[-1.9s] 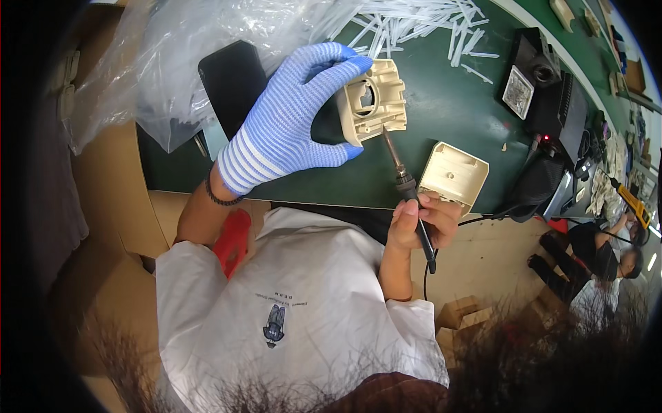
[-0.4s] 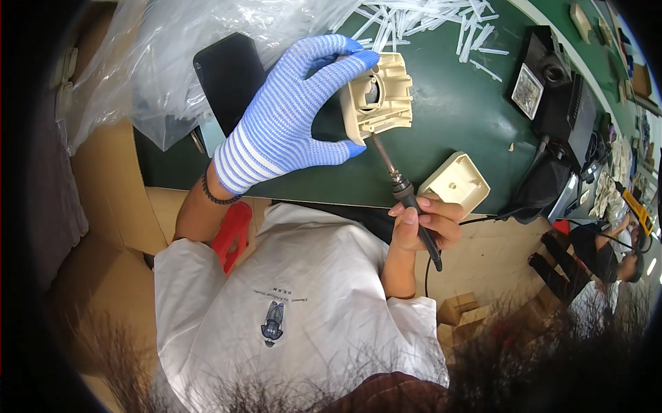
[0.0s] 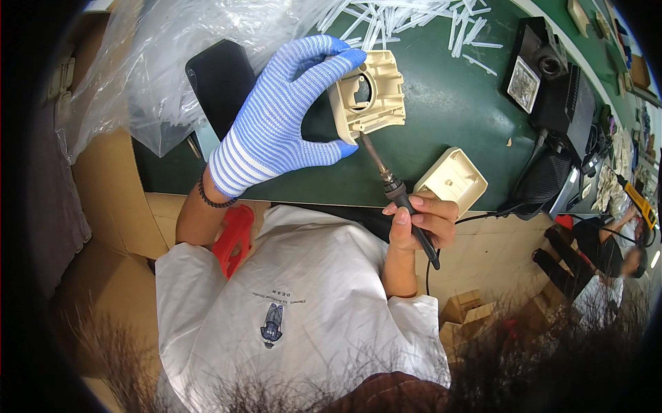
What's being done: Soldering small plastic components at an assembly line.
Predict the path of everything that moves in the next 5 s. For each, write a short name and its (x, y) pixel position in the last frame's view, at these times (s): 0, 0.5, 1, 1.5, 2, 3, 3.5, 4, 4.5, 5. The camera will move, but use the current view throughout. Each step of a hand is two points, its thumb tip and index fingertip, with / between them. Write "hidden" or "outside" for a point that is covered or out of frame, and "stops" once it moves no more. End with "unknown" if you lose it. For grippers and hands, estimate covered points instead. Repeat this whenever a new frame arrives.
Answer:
soldering iron: (396, 192) (397, 194) (396, 192) (455, 227) (497, 252) (444, 153) (415, 195) (440, 163) (461, 174) (471, 186)
beige housing with round hole: (369, 95) (370, 95) (370, 95) (382, 119) (408, 94) outside stops
beige cover with slots: (452, 183) (452, 183) (452, 183) (452, 183) (465, 162) outside stops
beige housing with round hole: hidden hidden hidden hidden hidden hidden hidden hidden (425, 183) (353, 185)
beige cover with slots: hidden hidden hidden hidden hidden hidden hidden hidden (404, 199) (414, 153)
left hand: (340, 134)/(357, 59) (343, 136)/(362, 60) (344, 135)/(362, 57) (342, 153)/(379, 89) (413, 157)/(435, 142) unknown
right hand: (398, 209)/(417, 215) (394, 211)/(418, 216) (396, 210)/(418, 216) (454, 250)/(465, 255) (496, 270)/(495, 273) (439, 160)/(437, 145) (415, 172)/(421, 165) (406, 170)/(415, 168) (379, 201)/(423, 195) (398, 169)/(404, 153)

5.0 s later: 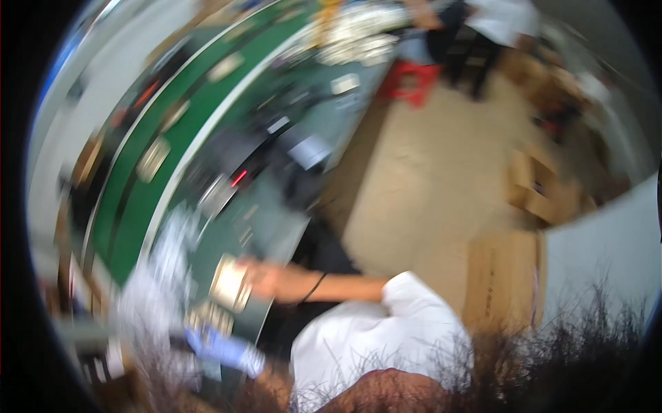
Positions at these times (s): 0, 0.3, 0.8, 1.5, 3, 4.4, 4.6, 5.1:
soldering iron: (263, 251) (274, 244) (277, 239) (256, 230) (237, 262) (263, 283) stops
beige housing with round hole: (210, 319) (206, 313) (206, 313) (206, 313) (217, 290) (193, 295) stops
beige cover with slots: (232, 282) (230, 276) (212, 276) stops
translucent white plastic strip: hidden hidden hidden (246, 273) (242, 289) hidden hidden hidden
left hand: (207, 315)/(190, 308) (221, 320)/(200, 317) (212, 217)/(208, 215) (232, 305)/(209, 278) (248, 301)/(217, 269) (231, 302)/(193, 283) stops
right hand: (257, 286)/(248, 280) (266, 283)/(257, 281) (265, 277)/(259, 278) (268, 264)/(248, 265) (261, 285)/(246, 288) (264, 286)/(274, 278) stops

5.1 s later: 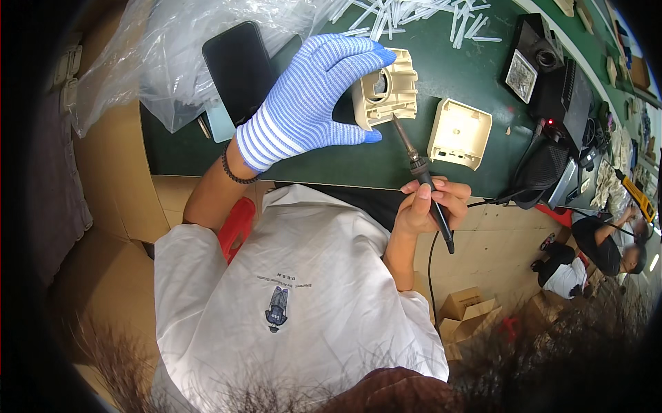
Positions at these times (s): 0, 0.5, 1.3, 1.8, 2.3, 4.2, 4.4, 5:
soldering iron: (421, 173) (421, 173) (414, 177) (412, 177) (411, 177) (433, 147) (427, 176) (440, 132)
beige housing with round hole: (386, 88) (385, 88) (384, 88) (385, 88) hidden outside stops
right hand: (424, 187)/(437, 193) (424, 187)/(437, 193) (413, 187)/(431, 193) (412, 187)/(430, 193) (411, 187)/(430, 193) (430, 156)/(428, 145) (423, 153)/(424, 143) (416, 149)/(421, 139)

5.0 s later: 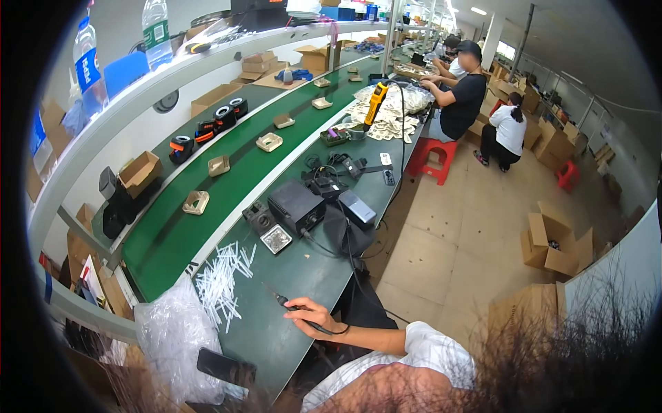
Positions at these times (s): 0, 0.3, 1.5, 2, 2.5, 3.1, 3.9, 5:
soldering iron: (288, 305) (302, 307) (317, 277) (314, 280) (320, 280) (321, 284) (322, 275) (322, 282)
translucent white plastic strip: hidden hidden (235, 320) (242, 331) (283, 326) (317, 309) (311, 304) hidden
left hand: (259, 353)/(230, 342) (271, 347)/(238, 331) (225, 330)/(222, 330) (237, 334)/(230, 326) (271, 333)/(278, 329) (313, 323)/(293, 314) (309, 316)/(278, 294) (307, 317)/(283, 288)
right hand: (295, 320)/(286, 316) (298, 329)/(287, 326) (310, 309)/(304, 306) (305, 317)/(300, 313) (310, 316)/(307, 309) (315, 313)/(313, 306) (331, 295)/(311, 299) (332, 304)/(311, 310)

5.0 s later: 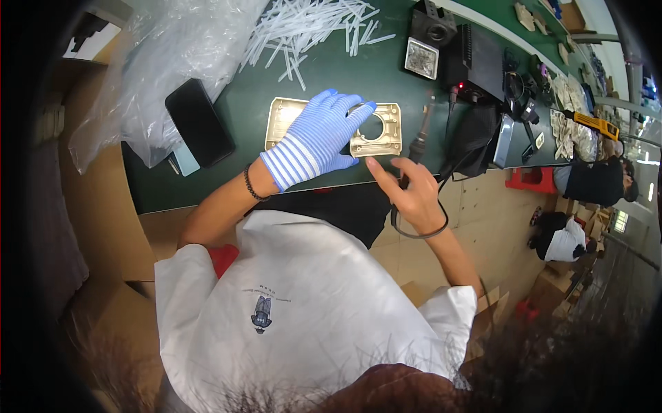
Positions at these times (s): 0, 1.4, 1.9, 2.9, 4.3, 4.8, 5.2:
soldering iron: (416, 153) (392, 160) (393, 161) (391, 163) (388, 164) (422, 170) (427, 184)
beige housing with round hole: (375, 129) (352, 91) (353, 91) hidden hidden (353, 108) (351, 110)
beige cover with slots: (286, 121) (286, 121) (286, 121) (286, 121) (286, 121) (286, 121) (327, 66)
left hand: (351, 154)/(372, 104) (344, 126)/(339, 67) (342, 127)/(340, 65) unknown
right hand: (390, 178)/(371, 162) (389, 162)/(403, 169) (390, 162)/(404, 169) (390, 170)/(405, 173) (386, 169)/(402, 172) (424, 178)/(434, 183) (431, 192)/(441, 198)

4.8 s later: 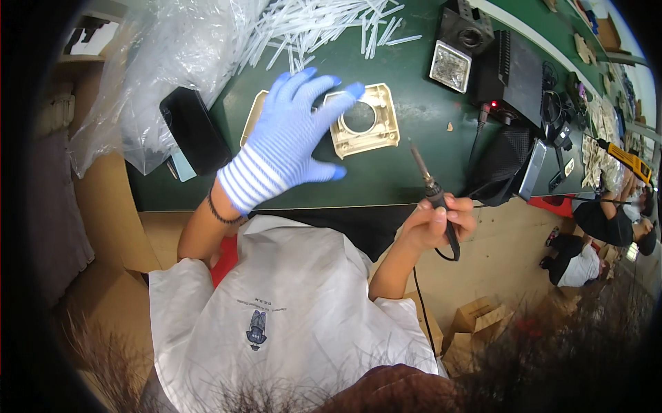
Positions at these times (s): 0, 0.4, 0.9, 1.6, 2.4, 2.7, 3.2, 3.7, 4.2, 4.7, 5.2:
soldering iron: (437, 198) (440, 214) (443, 222) (437, 191) (406, 168) (376, 137) (393, 164) (426, 177) (447, 176) (425, 198) (403, 170)
beige housing with round hole: (363, 120) (362, 121) (392, 21) outside outside outside outside hidden hidden hidden hidden
beige cover with slots: (257, 116) (306, 69) (372, 22) outside outside outside outside outside outside hidden hidden
beige housing with round hole: hidden hidden hidden hidden hidden hidden (68, 162) (317, 154) (295, 141) stops
beige cover with slots: hidden hidden hidden hidden hidden hidden (82, 171) (367, 169) (390, 159) stops
translucent white plastic strip: hidden hidden hidden (266, 91) (266, 91) (266, 91) (266, 91) (266, 91) (273, 89) (303, 130) (335, 176)
left hand: (332, 164)/(356, 88) (308, 174)/(357, 119) (349, 55)/(362, 25) (174, 117)/(175, 63) unknown
right hand: (438, 209)/(449, 214) (443, 224)/(454, 231) (445, 224)/(452, 229) (430, 191)/(439, 195) (400, 174)/(397, 172) (363, 149)/(361, 145) (346, 173)/(338, 164) (357, 188)/(376, 165) (377, 183)/(391, 169) (340, 210)/(358, 192) (354, 195)/(340, 177)

